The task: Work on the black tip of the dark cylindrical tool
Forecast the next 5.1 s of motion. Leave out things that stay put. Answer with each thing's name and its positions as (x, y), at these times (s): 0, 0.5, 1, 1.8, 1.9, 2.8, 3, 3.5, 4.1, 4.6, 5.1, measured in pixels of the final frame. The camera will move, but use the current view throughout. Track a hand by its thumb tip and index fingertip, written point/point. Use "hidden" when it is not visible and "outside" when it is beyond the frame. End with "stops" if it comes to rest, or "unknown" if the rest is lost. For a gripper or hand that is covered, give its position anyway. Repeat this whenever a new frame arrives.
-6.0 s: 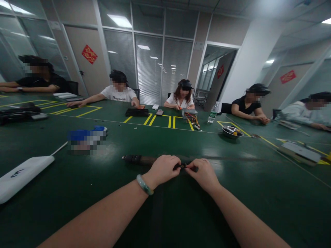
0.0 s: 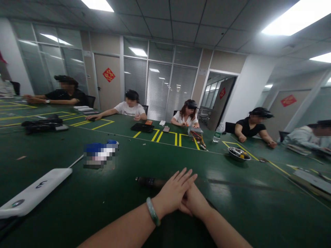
left hand: (195, 216)/(198, 177) (193, 202)/(193, 189) (191, 197)/(192, 187) (190, 195)/(194, 192) (190, 195)/(193, 191) (189, 194)/(192, 191) (189, 194)/(192, 191) (191, 196)/(192, 191) (191, 193)/(191, 190) (192, 193)/(191, 189) (194, 195)/(196, 190)

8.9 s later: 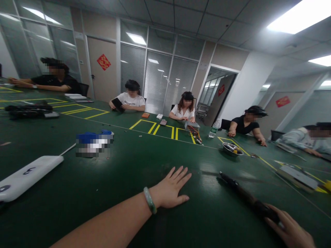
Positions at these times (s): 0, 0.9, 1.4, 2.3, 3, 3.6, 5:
dark cylindrical tool with cable: (248, 198) (154, 170) stops
left hand: (189, 200)/(193, 175) (183, 173)/(185, 163) (179, 181)/(179, 175) (180, 179)/(179, 173) (178, 178)/(180, 176) (179, 178)/(181, 176) (179, 178)/(182, 171)
right hand: (268, 219)/(265, 201) (182, 188)/(187, 171) (198, 179)/(198, 179) (192, 176)/(191, 178) (189, 176)/(187, 176) (186, 179)/(185, 179) (184, 176)/(183, 177)

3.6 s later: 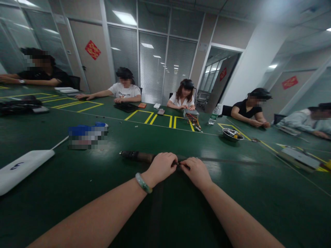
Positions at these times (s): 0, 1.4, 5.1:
dark cylindrical tool with cable: (151, 158) (151, 158) (239, 174)
left hand: (175, 165)/(176, 164) (175, 165)/(177, 158) (185, 183)/(188, 158)
right hand: (182, 166)/(181, 166) (180, 163)/(180, 164) (258, 192)/(254, 177)

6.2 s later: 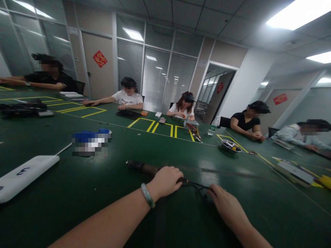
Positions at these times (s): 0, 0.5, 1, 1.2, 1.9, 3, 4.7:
left hand: (183, 183)/(183, 179) (182, 179)/(181, 177) (183, 179)/(183, 177) (183, 178)/(183, 176) (182, 178)/(181, 179) (182, 178)/(182, 177) (187, 196)/(191, 179)
right hand: (211, 191)/(208, 192) (200, 171)/(200, 173) (194, 177)/(192, 177) (192, 176)/(190, 175) (186, 179)/(186, 178) (187, 178)/(185, 178) unknown

